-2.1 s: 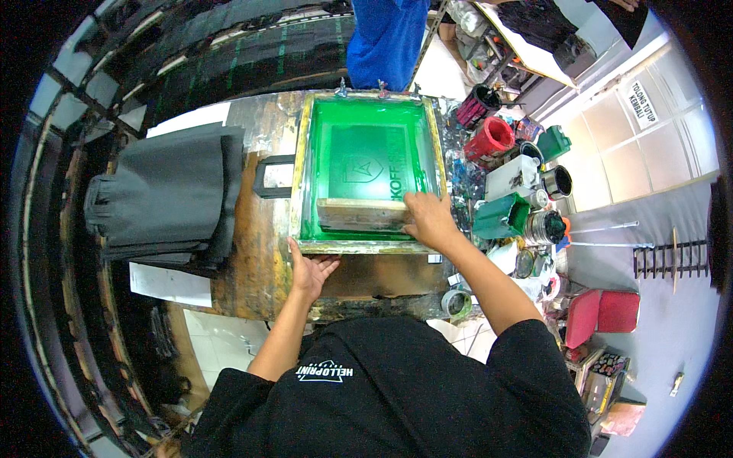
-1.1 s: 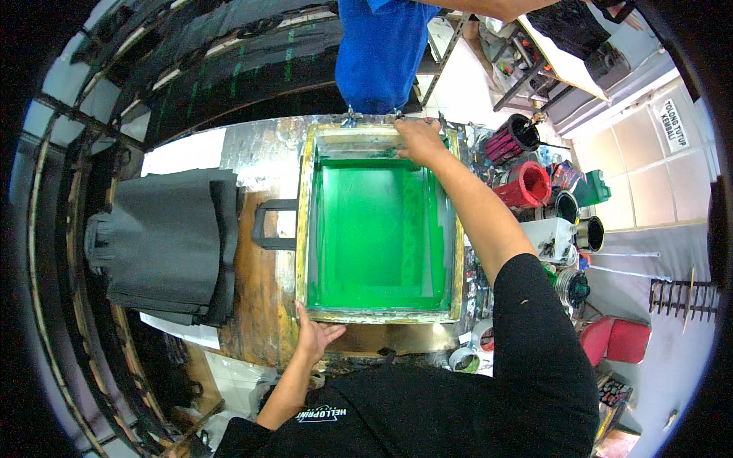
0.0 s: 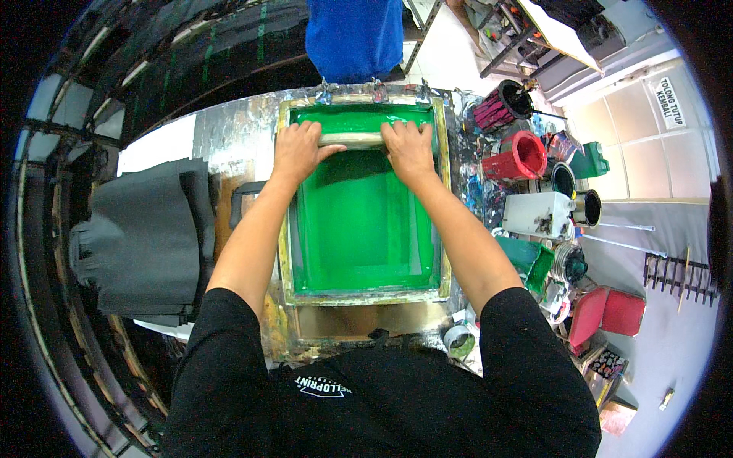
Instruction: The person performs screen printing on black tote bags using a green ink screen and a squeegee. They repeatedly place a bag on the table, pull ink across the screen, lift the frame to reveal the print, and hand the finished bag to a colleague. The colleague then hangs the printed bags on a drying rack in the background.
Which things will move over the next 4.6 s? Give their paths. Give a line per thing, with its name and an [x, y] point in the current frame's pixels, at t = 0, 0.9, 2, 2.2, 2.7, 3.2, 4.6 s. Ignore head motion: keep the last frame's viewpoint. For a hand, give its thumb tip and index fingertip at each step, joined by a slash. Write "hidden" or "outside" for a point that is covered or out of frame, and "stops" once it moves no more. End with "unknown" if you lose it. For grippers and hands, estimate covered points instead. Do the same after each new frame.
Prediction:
wooden squeegee: [354, 141] [361, 264] [357, 280] [358, 217] [347, 140] [343, 118] [348, 142]
screen printing frame with green ink: [364, 204] [364, 204] [367, 210] [367, 190] [361, 163] [350, 146] [370, 154]
black tote bag: [244, 200] [244, 200] [244, 200] [244, 200] [362, 207] [307, 227] [86, 58]
left hand: [342, 148]/[314, 138] [349, 276]/[323, 256] [298, 286]/[255, 259] [279, 259]/[220, 223] [302, 255]/[278, 245] [185, 203]/[172, 186] [196, 269]/[180, 264]
right hand: [394, 143]/[386, 131] [400, 268]/[396, 255] [392, 290]/[414, 266] [396, 238]/[446, 211] [398, 150]/[467, 129] [408, 124]/[472, 112] [410, 151]/[466, 140]

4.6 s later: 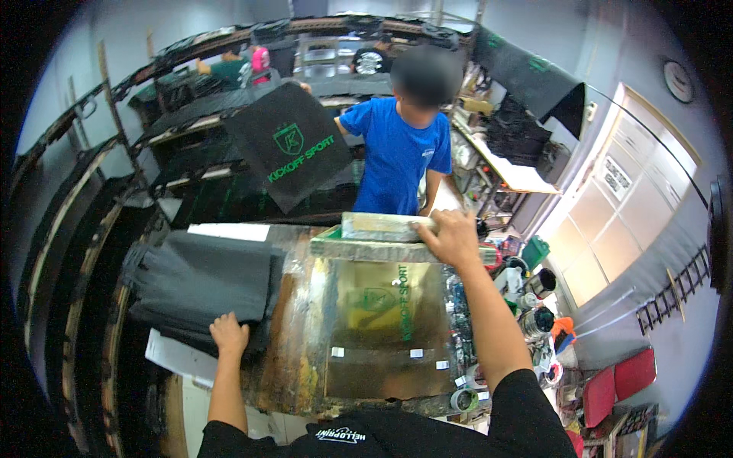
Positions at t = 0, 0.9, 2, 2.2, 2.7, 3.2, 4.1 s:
wooden squeegee: [392, 227] [397, 225] [396, 226] [394, 221] [392, 221] [394, 221] [383, 318]
screen printing frame with green ink: [395, 247] [398, 248] [398, 252] [396, 248] [394, 248] [395, 247] [384, 294]
black tote bag: [212, 281] [210, 273] [378, 308] [377, 305] [383, 301] [383, 307] [304, 292]
left hand: [244, 328]/[231, 320] [245, 313]/[245, 310] [407, 373]/[405, 338] [398, 382]/[390, 347] [407, 372]/[398, 339] [412, 381]/[401, 350] [305, 341]/[329, 346]
right hand: [414, 226]/[435, 226] [413, 223]/[433, 225] [412, 223]/[433, 223] [415, 219]/[434, 220] [412, 218]/[432, 217] [413, 217]/[433, 216] [415, 326]/[416, 304]

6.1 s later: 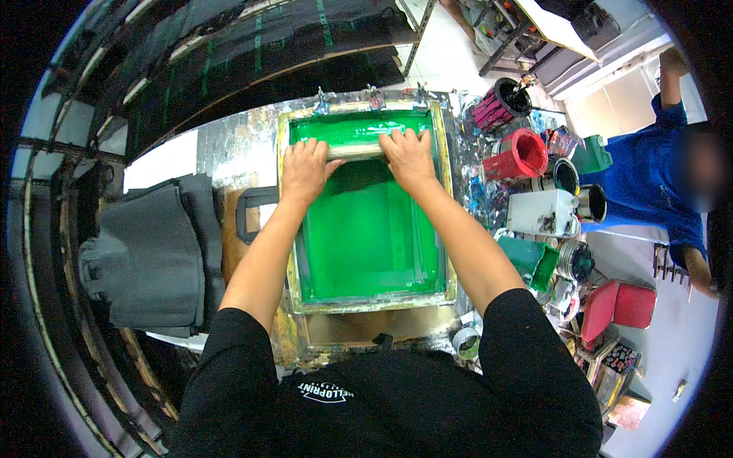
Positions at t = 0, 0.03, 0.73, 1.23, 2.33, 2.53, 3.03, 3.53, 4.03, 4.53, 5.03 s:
wooden squeegee: [355, 151] [356, 157] [371, 282] [374, 274] [372, 268] [383, 251] [397, 226] [404, 201] [395, 191] [390, 188] [407, 196]
screen printing frame with green ink: [366, 208] [366, 208] [366, 208] [366, 208] [375, 209] [373, 208] [383, 194] [391, 169] [388, 157] [388, 158] [401, 167]
black tote bag: [255, 213] [255, 213] [255, 213] [255, 213] [255, 213] [255, 213] [365, 205] [395, 265] [577, 429] [608, 379] [666, 388]
left hand: [341, 161]/[321, 154] [341, 169]/[322, 161] [356, 294]/[341, 280] [366, 297]/[357, 278] [363, 303]/[322, 229] [361, 299]/[312, 214] [355, 281]/[303, 169] [348, 264]/[290, 139] [348, 252]/[290, 126] [343, 252]/[287, 123] [355, 257]/[301, 132]
right hand: [391, 149]/[385, 142] [392, 156]/[386, 149] [407, 281]/[400, 273] [409, 280]/[402, 268] [405, 283]/[443, 240] [440, 291]/[459, 272] [432, 241]/[458, 230] [465, 319]/[475, 306] [650, 425]/[658, 410] [679, 374]/[680, 367] [663, 370]/[678, 374]

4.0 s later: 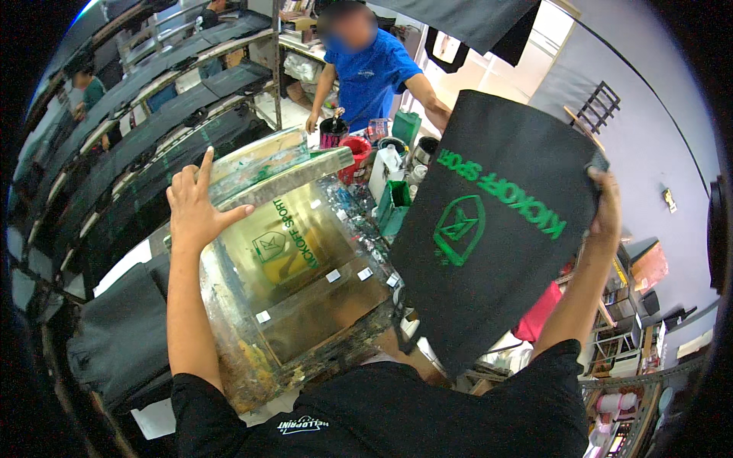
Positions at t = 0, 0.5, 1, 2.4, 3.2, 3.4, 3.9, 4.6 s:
wooden squeegee: [254, 165] [252, 166] [259, 163] [232, 166] [222, 159] [220, 157] [223, 156] [276, 261]
screen printing frame with green ink: [266, 187] [266, 188] [274, 188] [257, 190] [251, 190] [252, 186] [254, 184] [273, 237]
black tote bag: [498, 223] [548, 224] [488, 94] stops
black tote bag: hidden hidden hidden [129, 337] [243, 285] [277, 250] [283, 251] [206, 281]
left hand: [249, 212]/[209, 150] [247, 214]/[208, 150] [253, 214]/[213, 150] [166, 339]/[165, 343] [328, 301]/[301, 270] [343, 295]/[328, 259] [363, 296]/[342, 262] [225, 322]/[255, 316]
right hand: [587, 170]/[582, 162] [602, 154]/[598, 152] [530, 141]/[554, 130] [239, 164]/[245, 141] [224, 159]/[240, 138] [225, 156]/[237, 132] [225, 156]/[239, 133] [298, 261]/[280, 238]

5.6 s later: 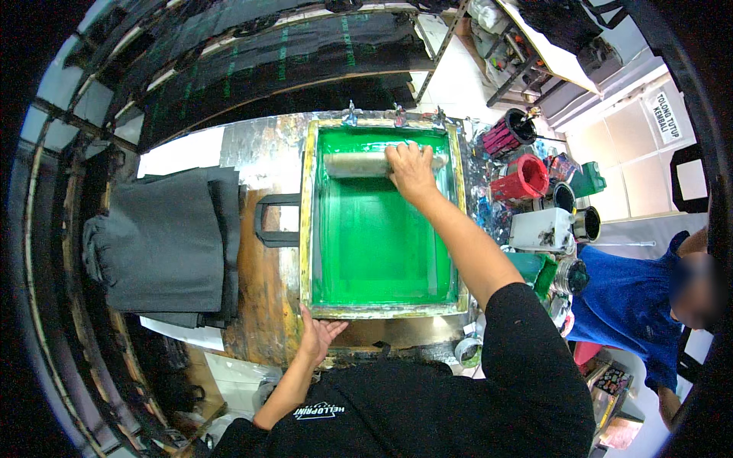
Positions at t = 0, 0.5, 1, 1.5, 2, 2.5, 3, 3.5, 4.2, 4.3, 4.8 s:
wooden squeegee: [372, 165] [371, 134] [379, 147] [379, 223] [384, 284] [387, 285] [385, 286] [384, 261] [441, 184] [456, 178] [454, 167]
screen printing frame with green ink: [383, 218] [384, 216] [384, 216] [384, 216] [384, 216] [384, 216] [384, 216] [380, 205] [411, 176] [422, 173] [418, 161]
black tote bag: [277, 220] [277, 220] [277, 220] [277, 220] [277, 220] [277, 220] [277, 220] [277, 220] [277, 220] [387, 223] [378, 212]
left hand: [298, 303]/[322, 305] [333, 250]/[315, 258] [365, 154]/[343, 144] [363, 232]/[341, 222] [368, 297]/[349, 281] [380, 310]/[369, 289] [379, 310]/[373, 292] [376, 309]/[381, 268] [373, 239]/[389, 129] [379, 233]/[399, 120] [377, 219]/[395, 108]
right hand: [392, 175]/[389, 152] [392, 145]/[387, 124] [409, 157]/[409, 142] [413, 232]/[407, 214] [416, 293]/[414, 276] [422, 297]/[419, 280] [423, 297]/[419, 280] [437, 276]/[438, 246] [441, 288]/[452, 276] [444, 273]/[463, 263] [436, 252]/[452, 244]

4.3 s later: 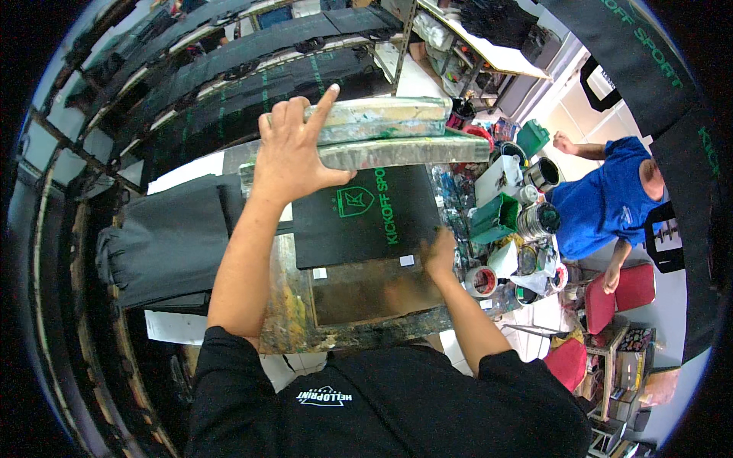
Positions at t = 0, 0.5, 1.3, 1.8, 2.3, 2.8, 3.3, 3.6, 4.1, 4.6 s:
wooden squeegee: [376, 119] [373, 114] [366, 107] [363, 105] [369, 128] [344, 141] [330, 115] [333, 113] [329, 115] [328, 106]
screen printing frame with green ink: [372, 149] [368, 142] [364, 131] [362, 127] [368, 147] [364, 166] [355, 143] [357, 137] [354, 141] [347, 138]
black tote bag: [364, 218] [355, 209] [578, 319] [597, 341] [638, 335] hidden hidden hidden hidden hidden
black tote bag: hidden hidden hidden hidden hidden [165, 250] [165, 250] [159, 253] [151, 253] [264, 224]
left hand: [339, 174]/[331, 91] [336, 164]/[328, 84] [321, 157]/[317, 77] [324, 158]/[318, 78] [334, 176]/[321, 92] [350, 197]/[329, 110] [238, 277]/[226, 277] [215, 274]/[215, 275] [177, 259]/[177, 259] [362, 240]/[358, 240]
right hand: [418, 240]/[432, 228] [408, 228]/[422, 219] [657, 328]/[651, 318] [648, 343]/[645, 342] [486, 210]/[512, 180] [348, 142]/[370, 123] [346, 113]/[369, 98] [347, 112]/[369, 94] [340, 115]/[364, 101] [337, 104]/[364, 91]

